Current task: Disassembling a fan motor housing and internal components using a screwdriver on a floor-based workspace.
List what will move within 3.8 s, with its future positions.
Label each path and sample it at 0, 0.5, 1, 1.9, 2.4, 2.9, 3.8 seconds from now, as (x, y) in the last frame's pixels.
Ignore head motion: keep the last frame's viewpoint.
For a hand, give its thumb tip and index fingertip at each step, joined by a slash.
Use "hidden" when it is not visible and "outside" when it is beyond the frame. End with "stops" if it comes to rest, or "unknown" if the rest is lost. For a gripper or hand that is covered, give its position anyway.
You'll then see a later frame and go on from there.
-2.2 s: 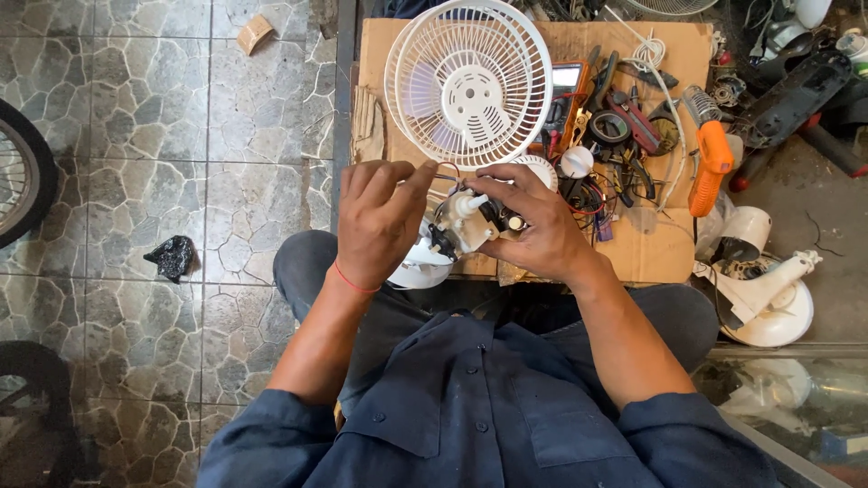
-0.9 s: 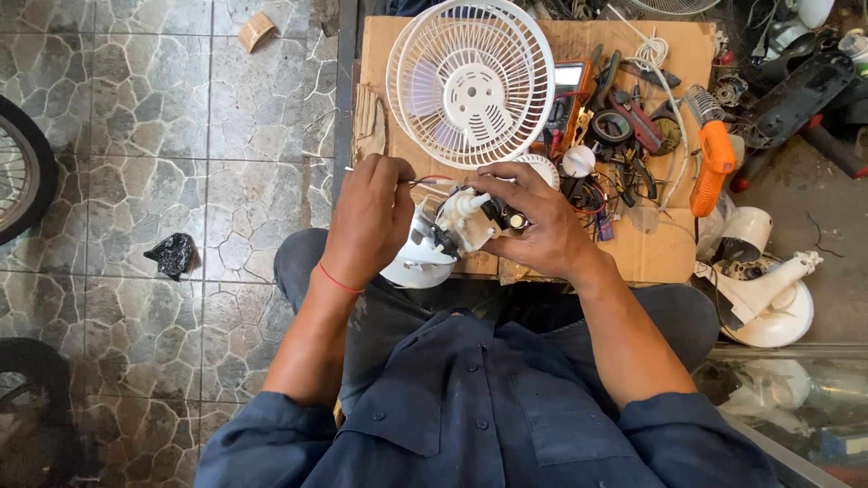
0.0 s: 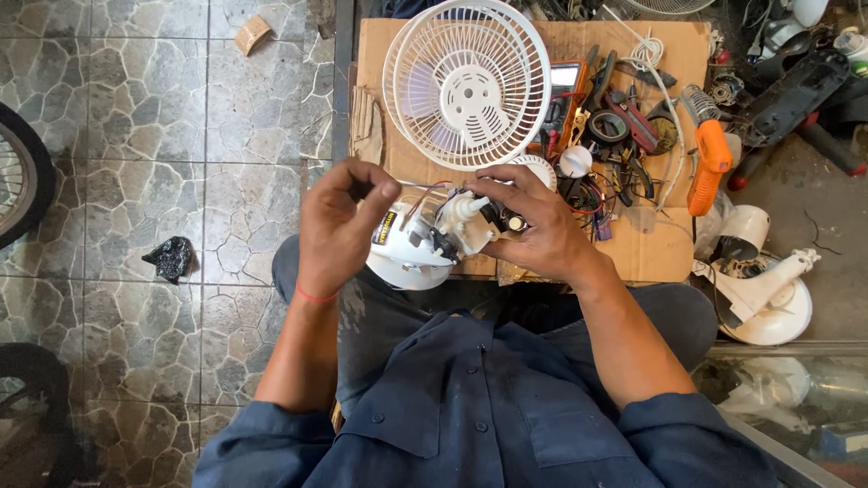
white clip fan body with exposed motor: (445, 236) (445, 229) (456, 230) (447, 209) (444, 210) (435, 212) (452, 209)
screwdriver with black and yellow handle: (514, 224) (522, 214) (524, 213) (563, 217) (606, 234) (600, 230) (570, 147)
left hand: (396, 187)/(392, 187) (430, 243)/(418, 176) (448, 240)/(458, 186) (462, 196)/(439, 175) (436, 170)/(434, 172) (420, 175)/(420, 176) (471, 205)/(442, 183)
right hand: (469, 246)/(473, 186) (472, 240)/(478, 175) (480, 236)/(475, 179) (518, 222)/(518, 205) (575, 240)/(551, 207) (553, 231)/(547, 207) (564, 156)/(580, 121)

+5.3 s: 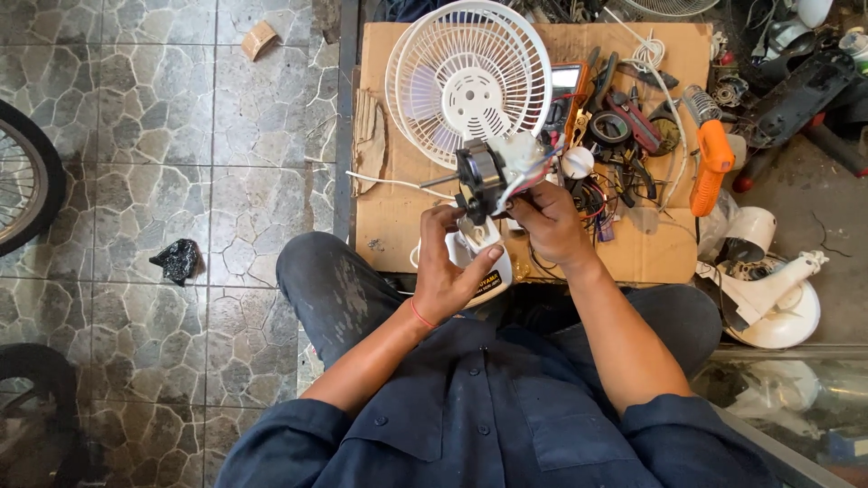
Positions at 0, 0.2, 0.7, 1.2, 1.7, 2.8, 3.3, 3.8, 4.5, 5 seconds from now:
white clip fan body with exposed motor: (486, 203) (490, 203) (490, 210) (493, 213) (488, 210) (462, 197) stops
left hand: (502, 249)/(464, 209) (509, 253)/(468, 215) (471, 235)/(447, 205) (461, 217)/(454, 229) (496, 245)/(448, 169) (493, 227)/(450, 191) (498, 228)/(459, 186) (498, 226)/(458, 192) (491, 231)/(460, 187) (489, 230)/(453, 195)
right hand: (510, 204)/(507, 202) (515, 206)/(514, 210) (511, 212)/(512, 211) (507, 202)/(506, 194) (511, 208)/(509, 194) (482, 206)/(486, 177) (480, 187)/(475, 189) (525, 199)/(517, 188) (480, 228)/(468, 210) (472, 229)/(474, 199)

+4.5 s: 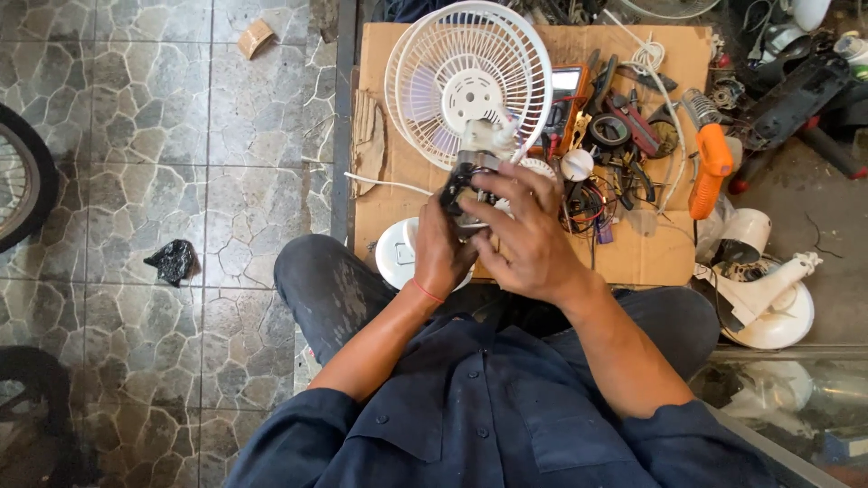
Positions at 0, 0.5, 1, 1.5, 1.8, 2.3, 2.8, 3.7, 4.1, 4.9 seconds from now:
white clip fan body with exposed motor: (464, 194) (459, 198) (464, 196) (459, 199) (462, 199) (464, 199) (472, 213) (449, 207) (445, 208) (461, 207)
left hand: (488, 233)/(457, 189) (486, 231)/(450, 196) (493, 229)/(454, 195) (491, 231)/(450, 194) (488, 231)/(452, 197) (486, 237)/(454, 200) (494, 246)/(451, 203) (452, 249)/(426, 169) (461, 237)/(420, 180) (489, 228)/(447, 178)
right hand: (477, 230)/(464, 212) (469, 231)/(471, 201) (487, 204)/(466, 191) (497, 209)/(482, 195) (469, 225)/(472, 221) (473, 230)/(465, 216) (514, 230)/(515, 235) (487, 224)/(505, 161) (489, 222)/(504, 163) (547, 121)/(571, 123)

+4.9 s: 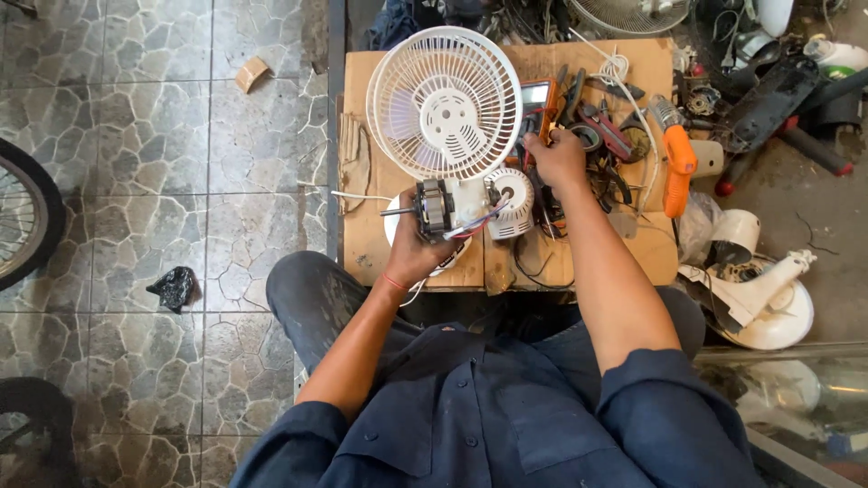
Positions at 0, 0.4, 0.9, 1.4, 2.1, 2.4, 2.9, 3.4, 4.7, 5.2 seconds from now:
orange and black multimeter: (537, 113) (552, 104) (548, 88) (477, 116) (440, 91) (456, 99) (459, 111) (460, 109) (501, 33) (513, 22)
red and black test leads: hidden (545, 164) (542, 160) (520, 145) (543, 179) (505, 197) (505, 197) (505, 197) (481, 153) (523, 110)
left hand: (472, 234)/(431, 187) (437, 257)/(423, 187) (410, 154)/(414, 137) (470, 143)/(461, 120) (443, 113)/(429, 108) (450, 117)/(447, 103) (449, 140)/(447, 115) (456, 139)/(445, 113) (452, 125)/(479, 93) (486, 154)/(500, 129)
right hand: (528, 132)/(553, 134) (553, 119)/(550, 128) (558, 122)/(556, 105) (524, 142)/(522, 106) (584, 159)/(592, 160) (516, 127)/(501, 116) (471, 124)/(472, 127) (475, 126)/(482, 137) (495, 51)/(494, 24) unknown

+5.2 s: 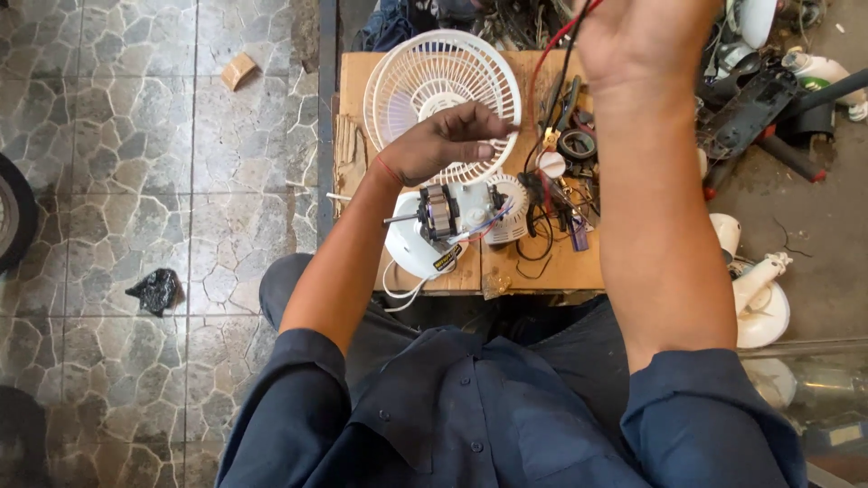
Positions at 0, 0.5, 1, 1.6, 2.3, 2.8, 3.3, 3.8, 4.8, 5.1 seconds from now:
orange and black multimeter: (528, 17) (539, 6) (560, 96) (559, 121) stops
red and black test leads: (540, 102) (481, 121) (485, 139) (498, 149) (495, 148) (498, 154) (521, 123) (487, 113) (493, 123) (488, 128)
left hand: (491, 151)/(506, 127) (483, 139)/(495, 150) (457, 155)/(464, 127) (475, 155)/(480, 135) (478, 160)/(481, 141) (483, 145)/(482, 136) (495, 157)/(509, 136) (460, 90)/(469, 91) (494, 125)/(499, 123) (478, 115)/(485, 123)

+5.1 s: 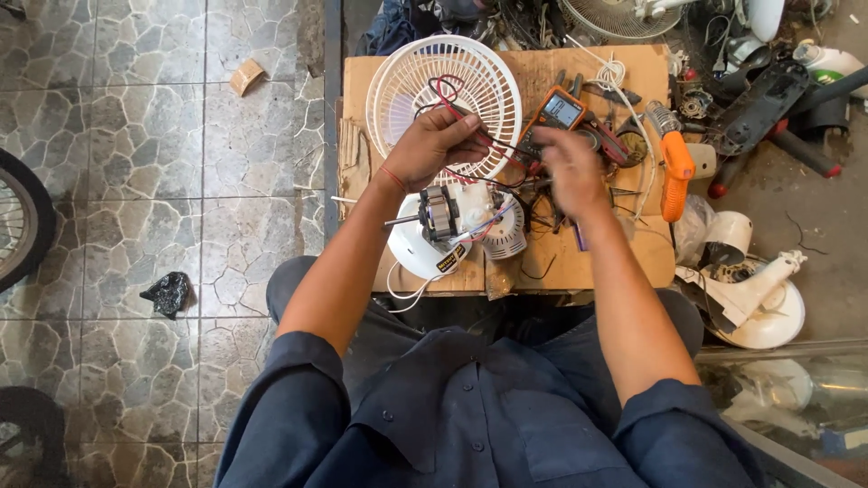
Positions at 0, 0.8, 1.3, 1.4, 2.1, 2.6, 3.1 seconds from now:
red and black test leads: (481, 133) (480, 128) (459, 110) (457, 110) (463, 106) (472, 109) (498, 119)
left hand: (474, 118)/(481, 126) (452, 103)/(460, 113) (424, 82)/(441, 88) (419, 79)/(437, 85) (419, 74)/(436, 80) (433, 76)/(449, 81) (385, 156)/(392, 162)
right hand: (549, 158)/(536, 140) (604, 156)/(599, 151) (577, 152)/(569, 143) (558, 174)/(553, 165) (552, 191)/(559, 175) (500, 158)/(499, 133) (640, 92)/(650, 79)

